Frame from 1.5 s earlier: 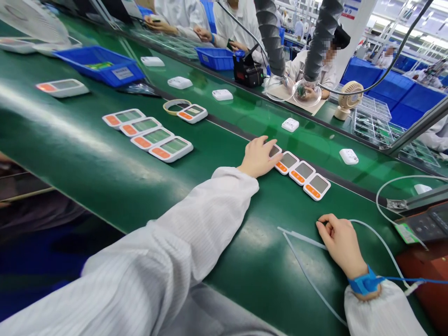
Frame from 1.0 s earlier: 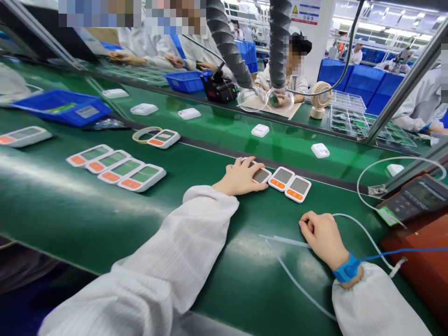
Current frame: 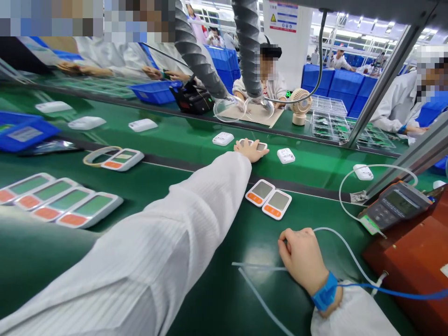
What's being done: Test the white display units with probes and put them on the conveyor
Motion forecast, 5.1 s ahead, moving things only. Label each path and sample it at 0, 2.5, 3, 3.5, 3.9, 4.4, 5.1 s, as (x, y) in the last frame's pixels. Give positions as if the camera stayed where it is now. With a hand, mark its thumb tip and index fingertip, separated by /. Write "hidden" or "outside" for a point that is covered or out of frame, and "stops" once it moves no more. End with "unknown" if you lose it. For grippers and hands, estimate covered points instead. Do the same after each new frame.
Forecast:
white display unit with orange buttons: (246, 144) (132, 142) stops
white display unit with orange buttons: (260, 147) (142, 145) stops
white display unit with orange buttons: (90, 210) (90, 210) (90, 210) (108, 211) (122, 212) (217, 230) (280, 221)
white display unit with orange buttons: (63, 203) (63, 203) (63, 203) (81, 205) (94, 206) (195, 217) (212, 218)
white display unit with orange buttons: (46, 193) (46, 193) (46, 193) (66, 194) (80, 195) (174, 208) (191, 211)
white display unit with orange buttons: (22, 188) (22, 188) (22, 188) (41, 189) (56, 190) (143, 207) (167, 208)
translucent probe tube: (273, 268) (273, 268) (273, 268) (273, 268) (273, 268) (273, 268) (296, 243)
left hand: (271, 149)/(259, 142) (81, 196)/(72, 186) (117, 195)/(90, 182) unknown
right hand: (284, 241)/(282, 246) (284, 247)/(291, 247) (282, 246)/(290, 247) (288, 249)/(295, 247) (286, 248)/(293, 247) (286, 240)/(285, 246) (294, 236)/(297, 238)

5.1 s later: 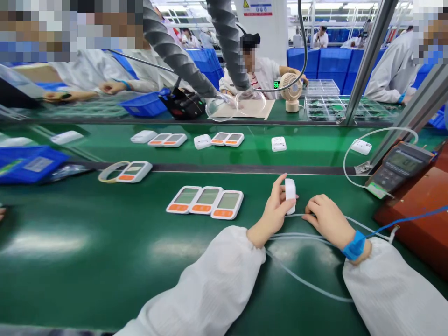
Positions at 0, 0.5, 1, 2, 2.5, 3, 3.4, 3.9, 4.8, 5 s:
white display unit with orange buttons: (290, 196) (294, 205) (296, 206) (297, 208) (298, 209) (299, 208) (299, 209) (291, 199) (307, 199) (306, 199)
translucent probe tube: (308, 216) (313, 208) (315, 208) (315, 210) (315, 212) (316, 211) (316, 211) (308, 198) (318, 210) (318, 210)
left hand: (295, 196)/(288, 175) (293, 190)/(304, 185) (295, 192)/(306, 187) (299, 195)/(307, 190) (300, 196)/(307, 188) (299, 194)/(308, 189) (299, 195)/(308, 189) (297, 194)/(291, 180) (310, 213)/(302, 182) (310, 214)/(302, 183)
right hand: (305, 212)/(309, 213) (312, 205)/(301, 198) (310, 204)/(302, 204) (306, 208)/(306, 213) (308, 209)/(307, 214) (309, 209)/(306, 214) (308, 209)/(306, 216) (308, 211)/(308, 197) (315, 202)/(311, 186) (313, 203)/(310, 187)

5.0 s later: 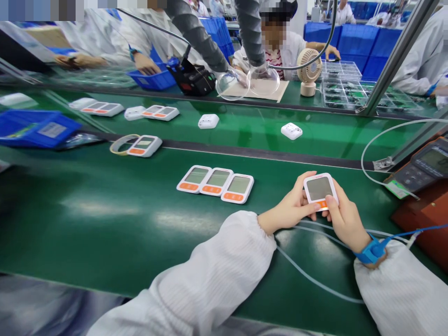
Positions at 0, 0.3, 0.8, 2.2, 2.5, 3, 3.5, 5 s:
white display unit with orange buttons: (321, 191) (320, 192) (320, 192) (320, 191) (320, 192) (325, 191) (345, 181) (348, 175)
white display unit with orange buttons: (237, 188) (237, 188) (237, 188) (237, 188) (237, 188) (237, 188) (237, 188) (284, 178)
translucent probe tube: (334, 204) (333, 204) hidden hidden hidden hidden (342, 231) (311, 207)
left hand: (325, 208)/(317, 174) (326, 207)/(317, 175) (324, 208)/(315, 175) (326, 207)/(316, 175) (326, 207)/(316, 175) (324, 208)/(316, 171) (326, 214)/(331, 204) (295, 181)/(288, 165)
right hand: (328, 196)/(324, 179) (327, 198)/(323, 179) (328, 199)/(325, 179) (327, 199)/(324, 179) (326, 198)/(324, 178) (332, 194)/(330, 179) (352, 182)/(352, 168) (317, 207)/(311, 206)

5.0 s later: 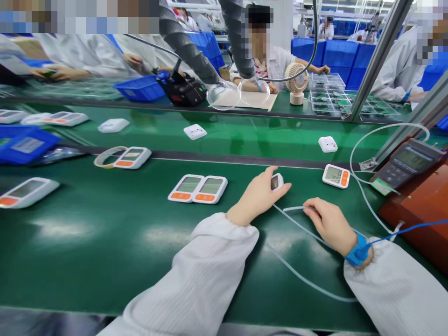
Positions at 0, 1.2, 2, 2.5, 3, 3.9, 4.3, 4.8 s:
white display unit with orange buttons: (276, 182) (301, 200) (301, 202) (303, 203) (303, 204) (292, 192) (310, 195) (310, 196)
translucent probe tube: (302, 208) (322, 204) (322, 206) (322, 209) (321, 210) (314, 189) hidden hidden
left hand: (287, 184)/(279, 170) (301, 187)/(308, 182) (302, 188)/(311, 183) (304, 191)/(313, 185) (305, 194)/(312, 187) (304, 188)/(296, 183) (314, 203)/(307, 183) (316, 209)/(308, 182)
right hand: (309, 208)/(302, 208) (314, 200)/(314, 204) (313, 202)/(311, 207) (312, 205)/(311, 211) (312, 206)/(311, 213) (305, 215)/(305, 196) (314, 202)/(317, 182) (315, 201)/(317, 181)

